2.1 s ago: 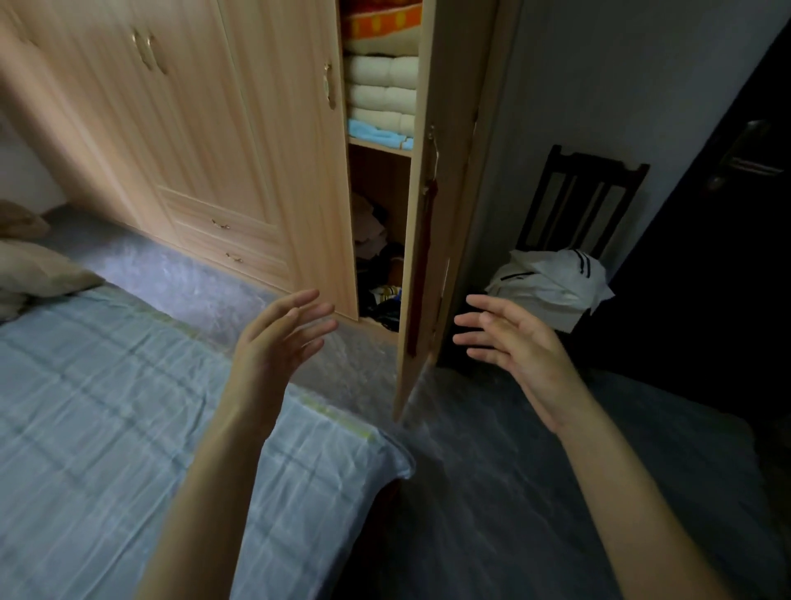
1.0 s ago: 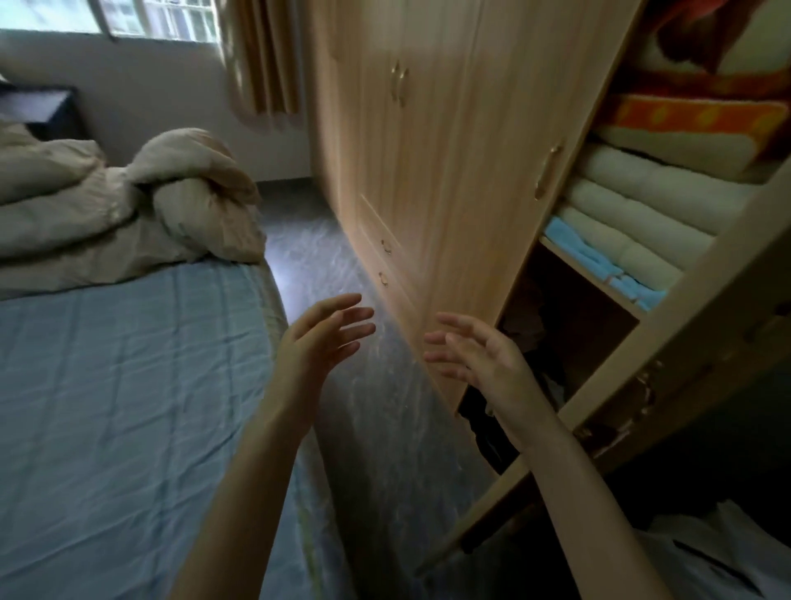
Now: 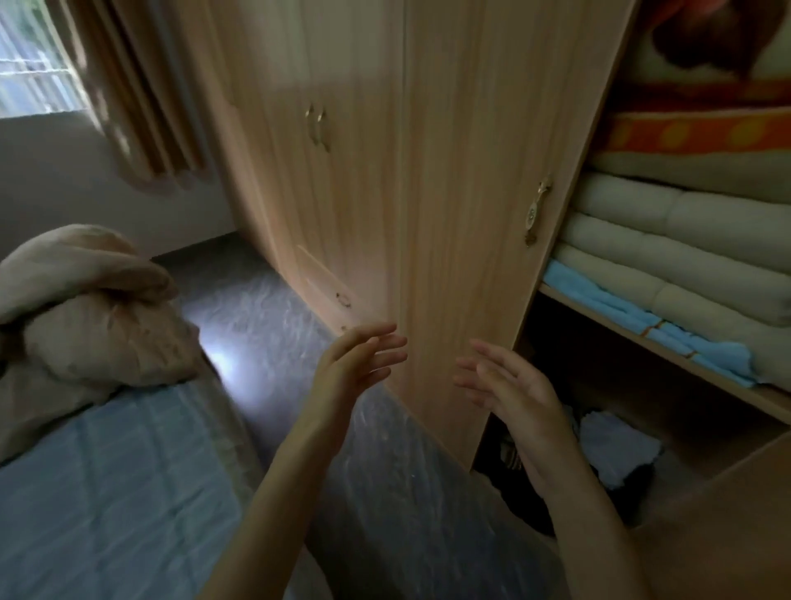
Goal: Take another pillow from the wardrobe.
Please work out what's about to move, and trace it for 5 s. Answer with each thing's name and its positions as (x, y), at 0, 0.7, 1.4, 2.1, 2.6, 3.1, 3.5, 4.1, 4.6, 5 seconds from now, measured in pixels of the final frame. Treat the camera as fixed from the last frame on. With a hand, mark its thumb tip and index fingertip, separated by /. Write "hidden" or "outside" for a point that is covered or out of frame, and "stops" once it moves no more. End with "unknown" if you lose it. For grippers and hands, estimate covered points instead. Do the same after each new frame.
blue and purple tree-print pillow: hidden outside outside outside outside outside outside outside outside (612, 49)
left hand: (377, 336)/(398, 324) (531, 233)/(553, 224) outside outside outside outside outside outside outside (545, 68)/(539, 62)
right hand: (475, 360)/(466, 336) (615, 258)/(606, 240) outside outside outside outside outside outside (735, 159)/(761, 112) (573, 246)/(592, 200)

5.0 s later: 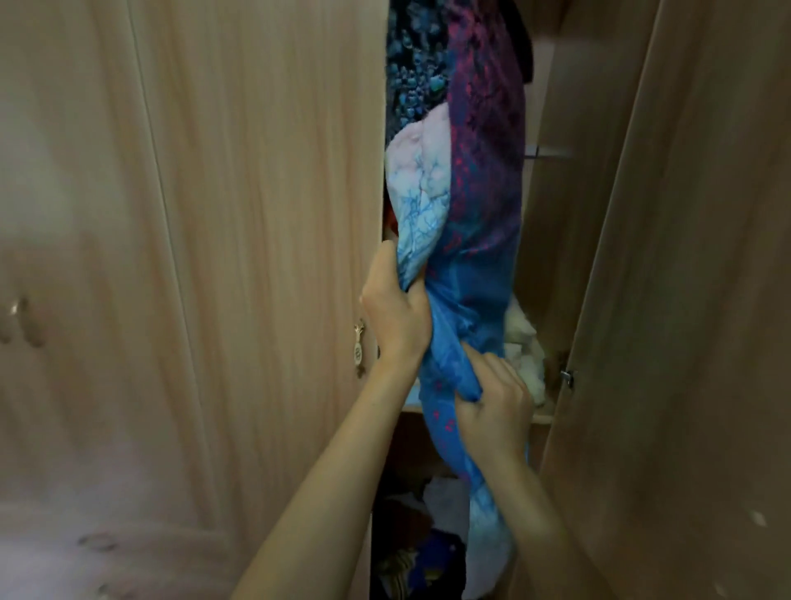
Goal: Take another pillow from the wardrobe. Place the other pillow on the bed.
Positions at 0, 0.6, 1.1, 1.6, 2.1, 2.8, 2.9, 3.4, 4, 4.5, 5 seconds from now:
blue and purple tree-print pillow: (463, 272) (312, 416) (45, 458) outside outside outside outside outside outside hidden hidden
left hand: (410, 276)/(412, 275) (209, 414)/(213, 407) outside outside outside outside outside outside unknown
right hand: (467, 380)/(458, 346) (285, 521)/(273, 525) outside outside outside outside outside outside outside unknown

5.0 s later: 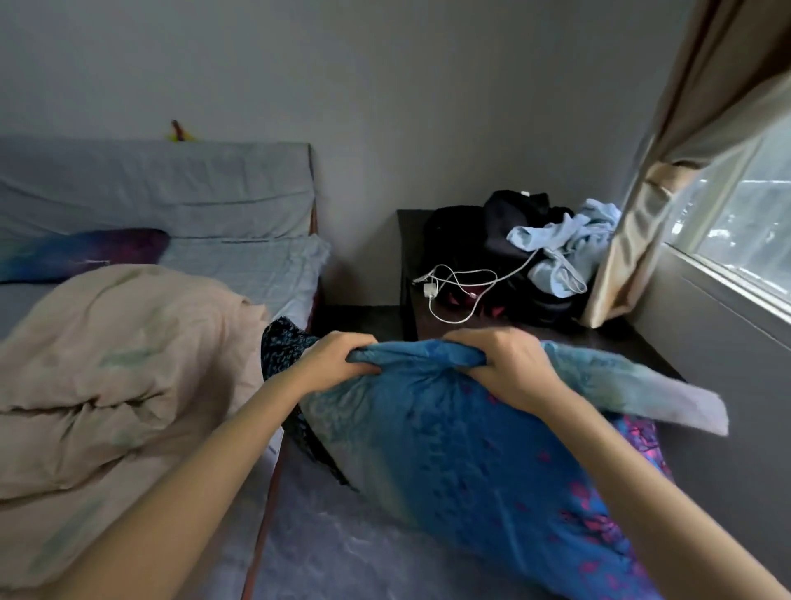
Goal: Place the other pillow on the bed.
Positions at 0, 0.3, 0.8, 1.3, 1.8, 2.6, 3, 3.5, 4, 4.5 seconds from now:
blue and purple tree-print pillow: (463, 445) (451, 335) (362, 236) (328, 202) (305, 163) (251, 173) (233, 178) (225, 215) (230, 236) (228, 234)
left hand: (382, 372)/(377, 363) (373, 278)/(371, 274) (317, 195)/(316, 195) (297, 176)/(295, 176) (270, 150)/(268, 151) (217, 160)/(215, 160) (202, 175)/(199, 175) (215, 210)/(211, 211) (233, 231)/(228, 228) (216, 254)/(206, 260)
right hand: (465, 365)/(441, 337) (439, 257)/(424, 238) (364, 188)/(357, 175) (330, 169)/(325, 162) (301, 145)/(295, 139) (247, 162)/(243, 154) (233, 180)/(228, 171) (240, 219)/(239, 218) (252, 237)/(251, 238) (256, 232)/(260, 232)

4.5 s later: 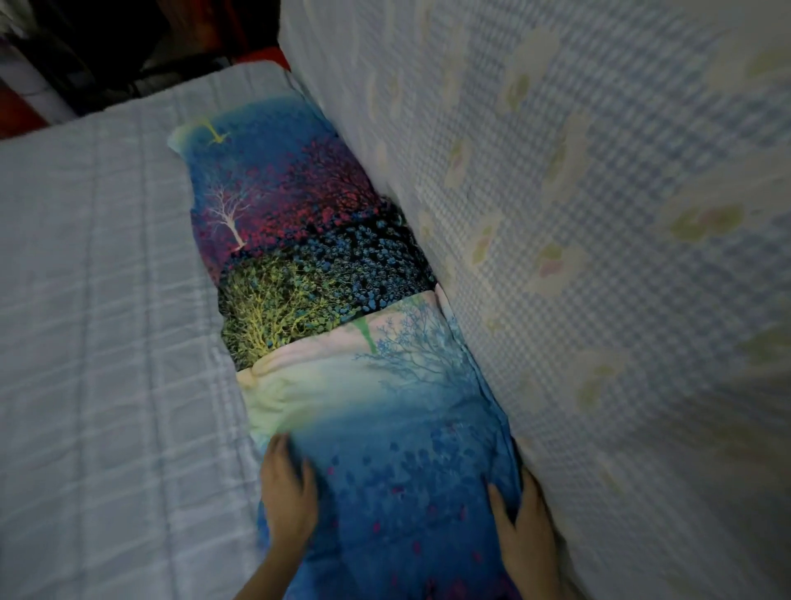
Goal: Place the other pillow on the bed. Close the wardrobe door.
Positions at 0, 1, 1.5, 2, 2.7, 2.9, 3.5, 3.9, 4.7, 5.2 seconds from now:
blue and purple tree-print pillow: (377, 445) (372, 466) (372, 504) (359, 518) (316, 559) (316, 559) (316, 559) (316, 559) hidden hidden
left hand: (310, 457)/(283, 445) (292, 539)/(303, 560) (284, 579)/outside (339, 535)/(314, 492) (262, 566)/(243, 528) outside/(127, 570) unknown
right hand: (486, 480)/(521, 454) (477, 489)/(492, 467) (491, 519)/(524, 484) (430, 517)/(443, 467) (461, 560)/(475, 513) (400, 568)/(399, 525) unknown

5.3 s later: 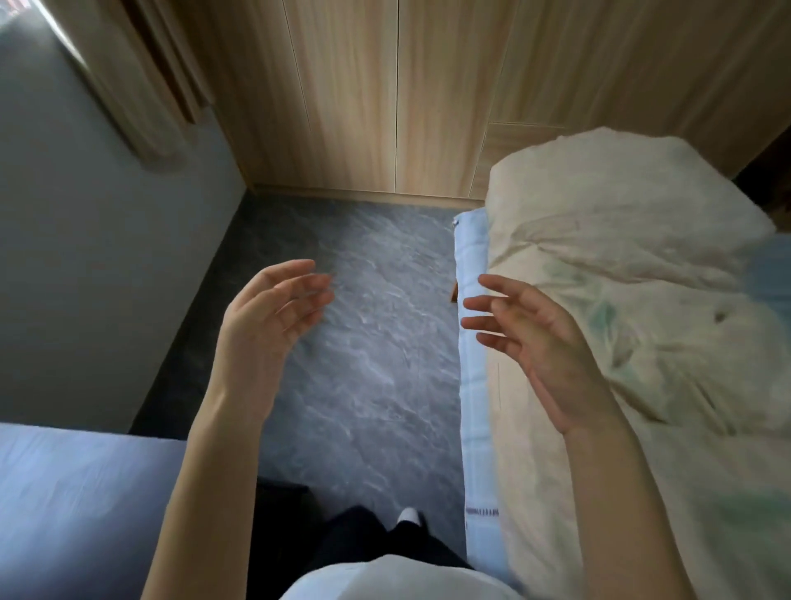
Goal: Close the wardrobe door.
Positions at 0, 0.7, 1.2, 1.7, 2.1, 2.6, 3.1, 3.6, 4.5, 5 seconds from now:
left hand: (294, 285)/(317, 260) (353, 47)/(366, 40) outside outside outside outside outside outside outside outside
right hand: (491, 301)/(474, 279) (459, 63)/(451, 48) (496, 13)/outside outside outside outside outside outside outside outside

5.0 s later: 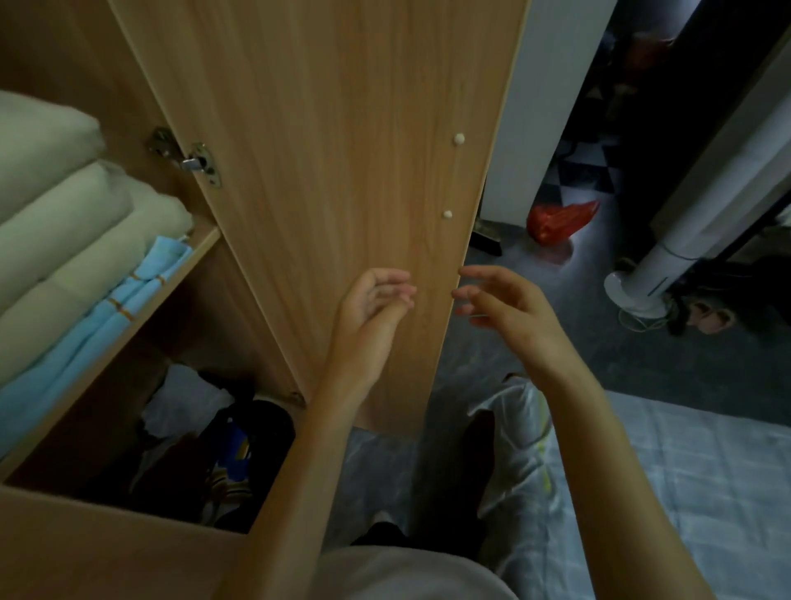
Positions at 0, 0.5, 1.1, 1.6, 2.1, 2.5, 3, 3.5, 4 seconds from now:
wooden wardrobe door with red tassel: (340, 161) (340, 161) (345, 160) (308, 183) (220, 209) (119, 238) (66, 223) (34, 238) (4, 237)
left hand: (405, 293)/(415, 277) (433, 244)/(437, 227) (493, 209)/(430, 184) (465, 237)/(396, 226) (372, 312)/(340, 301) (223, 418)/(155, 420) (110, 376)/(67, 365) outside outside
right hand: (468, 287)/(455, 269) (475, 244)/(476, 220) (471, 228)/(461, 205) (455, 267)/(441, 258) (380, 295)/(354, 267) (233, 371)/(216, 362) (135, 400)/(128, 384) outside outside

